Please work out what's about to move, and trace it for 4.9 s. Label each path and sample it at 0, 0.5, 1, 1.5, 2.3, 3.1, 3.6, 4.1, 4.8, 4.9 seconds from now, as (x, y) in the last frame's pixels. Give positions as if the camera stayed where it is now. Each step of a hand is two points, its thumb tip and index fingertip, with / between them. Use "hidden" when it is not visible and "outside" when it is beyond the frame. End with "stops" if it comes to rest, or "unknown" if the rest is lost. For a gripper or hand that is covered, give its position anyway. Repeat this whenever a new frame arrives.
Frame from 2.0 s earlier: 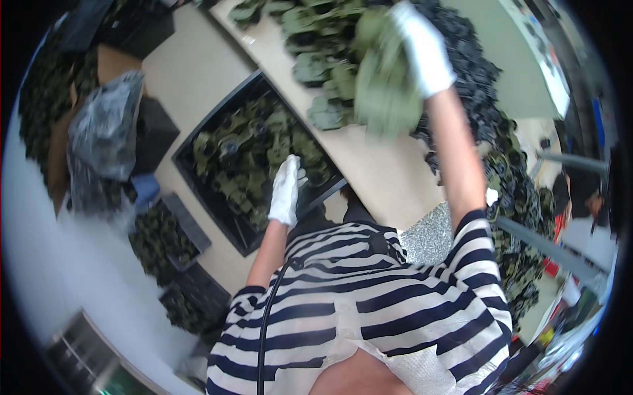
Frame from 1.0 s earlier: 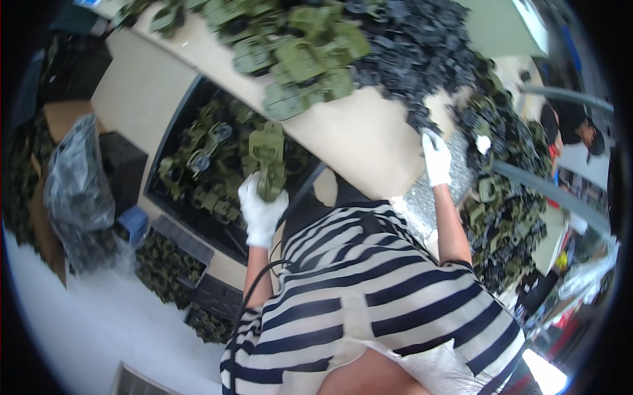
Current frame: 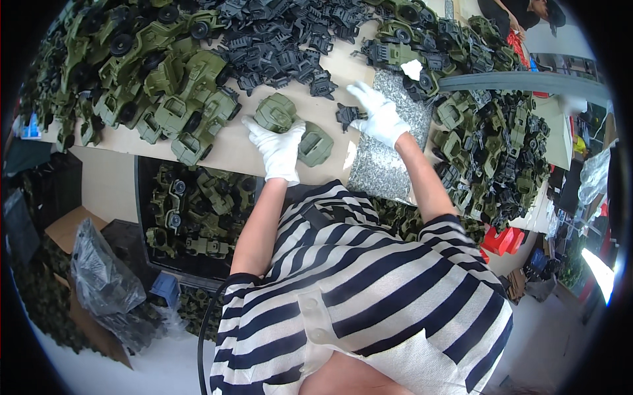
green toy jeep: (295, 128) (287, 162) (286, 192) (284, 191) (275, 209) (71, 47) hidden hidden hidden hidden
green toy jeep: hidden hidden hidden hidden hidden hidden hidden (210, 220) (264, 140) (267, 138)
black plastic grille piece: (348, 116) (354, 100) (295, 123) (289, 128) (263, 158) hidden hidden hidden hidden hidden
left hand: (301, 123)/(244, 119) (293, 154)/(268, 119) (298, 178)/(271, 136) (296, 179)/(266, 134) (246, 168)/(254, 149) (180, 199)/(184, 189) (226, 213)/(217, 227) (225, 221)/(220, 224) (264, 145)/(241, 125) (266, 143)/(230, 136)
right hand: (352, 117)/(353, 91) (362, 111)/(356, 89) (311, 130)/(293, 119) (306, 129)/(287, 123) (266, 178)/(258, 149) unknown

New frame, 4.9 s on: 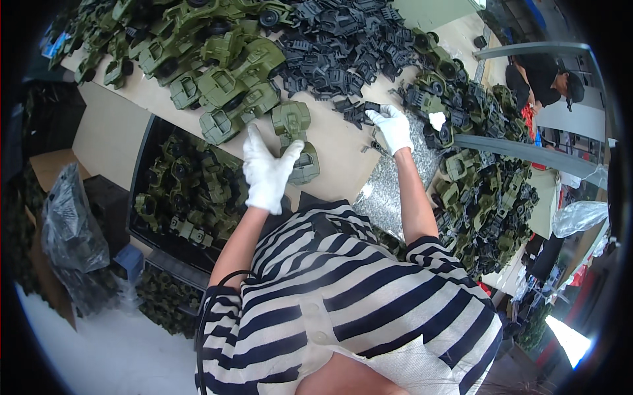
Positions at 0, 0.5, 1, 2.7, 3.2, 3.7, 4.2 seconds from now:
green toy jeep: (296, 141) (272, 166) (284, 198) (285, 199) outside hidden hidden
black plastic grille piece: (364, 113) (341, 155) (325, 136) (261, 154) hidden hidden hidden
left hand: (293, 146)/(262, 127) (280, 157)/(268, 135) (293, 196)/(283, 157) (251, 165)/(247, 150) (193, 173)/(193, 166) (168, 205)/(148, 213) (167, 212)/(162, 201)
right hand: (365, 114)/(372, 112) (358, 155)/(351, 141) (330, 151)/(326, 130) (283, 169)/(283, 145) outside (239, 41)/(238, 34) (332, 134)/(333, 129)

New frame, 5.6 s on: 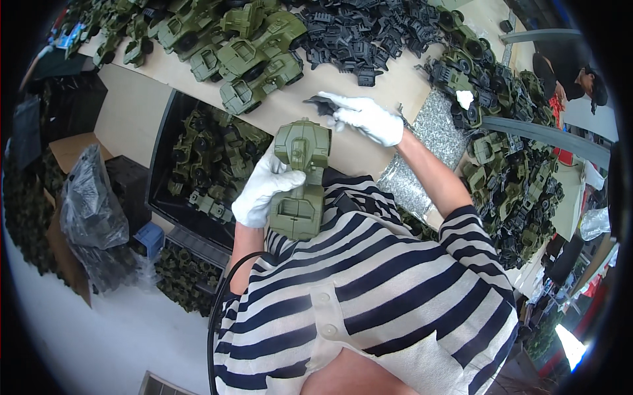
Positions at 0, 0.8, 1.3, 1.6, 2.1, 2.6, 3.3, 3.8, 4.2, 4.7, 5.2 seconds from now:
green toy jeep: (300, 180) (311, 171) (318, 182) (308, 169) (335, 102) (262, 47) outside stops
green toy jeep: hidden hidden hidden hidden hidden hidden (216, 171) (226, 170) (308, 121) (304, 136) (298, 141)
black plastic grille piece: (321, 105) (307, 112) (303, 126) (286, 117) hidden hidden hidden hidden hidden hidden hidden
black plastic grille piece: hidden hidden hidden hidden hidden hidden (377, 72) (373, 93) (362, 117) (369, 116) (364, 125)
left hand: (304, 179)/(297, 132) (316, 172)/(301, 122) (314, 148)/(292, 120) (293, 133)/(278, 115) (245, 146)/(238, 140) (215, 171)/(200, 172) (231, 181)/(222, 176) (243, 180)/(224, 176) (306, 144)/(292, 120) (316, 148)/(282, 107) (310, 145)/(296, 112)
right hand: (335, 117)/(318, 97) (329, 100)/(303, 105) (313, 133)/(305, 122) (300, 130)/(306, 107) (334, 57)/(317, 56) outside (365, 74)/(390, 64) (358, 95)/(371, 89) (364, 133)/(361, 114) (360, 120)/(380, 104) (372, 125)/(352, 113)

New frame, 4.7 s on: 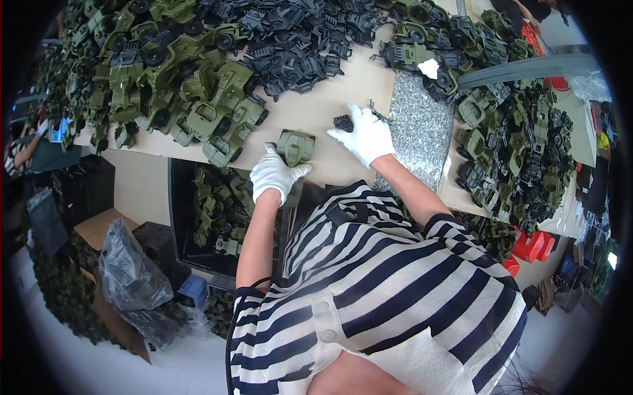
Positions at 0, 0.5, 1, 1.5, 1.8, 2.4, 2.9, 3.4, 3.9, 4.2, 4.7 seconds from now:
green toy jeep: (293, 163) (287, 170) (299, 198) (307, 184) (302, 200) (296, 204) (193, 81) hidden hidden hidden hidden
black plastic grille piece: (344, 123) (344, 133) (298, 141) (295, 133) (279, 151) (266, 163) hidden hidden hidden hidden hidden
left hand: (307, 171)/(265, 144) (298, 170)/(277, 144) (313, 188)/(294, 167) (325, 173)/(275, 147) (292, 183)/(260, 146) (261, 175)/(253, 163) (215, 185)/(215, 177) (270, 215)/(267, 213) (276, 205)/(275, 204) (246, 168)/(246, 180) (244, 189)/(251, 185)
right hand: (336, 130)/(351, 108) (352, 131)/(329, 127) (313, 140)/(295, 135) (307, 121)/(288, 135) (293, 141)/(275, 145) (279, 175)/(276, 145) (203, 83)/(198, 73) (219, 82)/(218, 78) (349, 136)/(350, 126) (335, 142)/(341, 121) (294, 75)/(293, 48)

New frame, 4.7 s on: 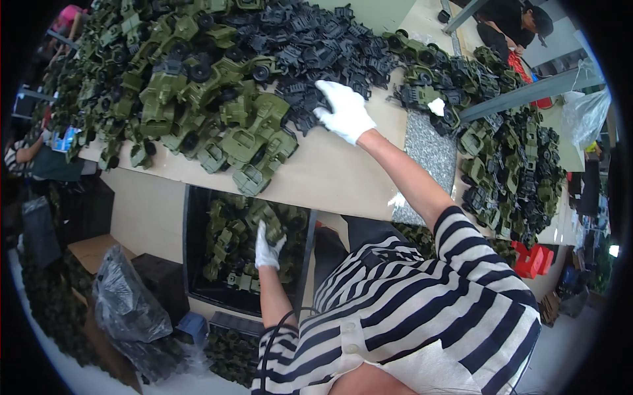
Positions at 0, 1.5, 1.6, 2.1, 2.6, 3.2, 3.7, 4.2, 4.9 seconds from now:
green toy jeep: (265, 219) (317, 227) (309, 225) (292, 246) (310, 250) (316, 248) (330, 252) (331, 185) (371, 184)
black plastic grille piece: (318, 102) (317, 216) (315, 204) (341, 162) (303, 191) (308, 192) (304, 210) (342, 175) (373, 147)
left hand: (261, 223)/(266, 221) (294, 221)/(263, 218) (275, 215)/(264, 206) (259, 230)/(276, 214) (282, 224)/(292, 208) (288, 220)/(300, 204) (305, 224)/(293, 203) (279, 215)/(280, 215) (237, 250)/(207, 240)
right hand: (322, 111)/(322, 87) (317, 204)/(305, 198) (319, 189)/(307, 181) (346, 161)/(341, 145) (320, 192)/(299, 182) (320, 188)/(299, 186) (315, 224)/(303, 203) (340, 147)/(340, 140) (380, 149)/(376, 143)

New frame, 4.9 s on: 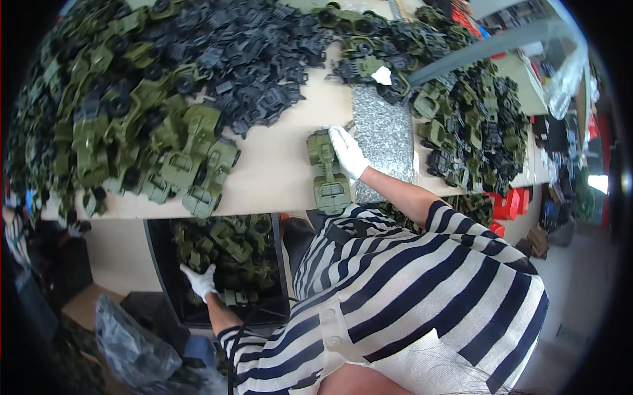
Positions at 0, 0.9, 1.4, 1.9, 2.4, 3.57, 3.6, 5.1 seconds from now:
green toy jeep: (327, 171) (326, 170) (387, 110) (389, 127) stops
green toy jeep: (194, 252) (202, 260) (270, 236) (276, 172) (264, 187) (300, 228) (300, 228) (286, 173)
black plastic grille piece: hidden hidden hidden hidden (252, 109) (283, 172) (283, 173) hidden
left hand: (213, 268)/(181, 266) (220, 275)/(213, 266) (266, 247)/(273, 213) (255, 231)/(239, 193) (265, 175)/(230, 182) (308, 219)/(264, 192) (308, 219)/(264, 193) (263, 144)/(252, 128)
right hand: (328, 133)/(323, 128) (306, 143)/(307, 105) (330, 120)/(324, 100) (295, 174)/(298, 152) (254, 120)/(249, 95) (300, 171)/(282, 169) (300, 171)/(282, 169) (288, 147)/(287, 125)

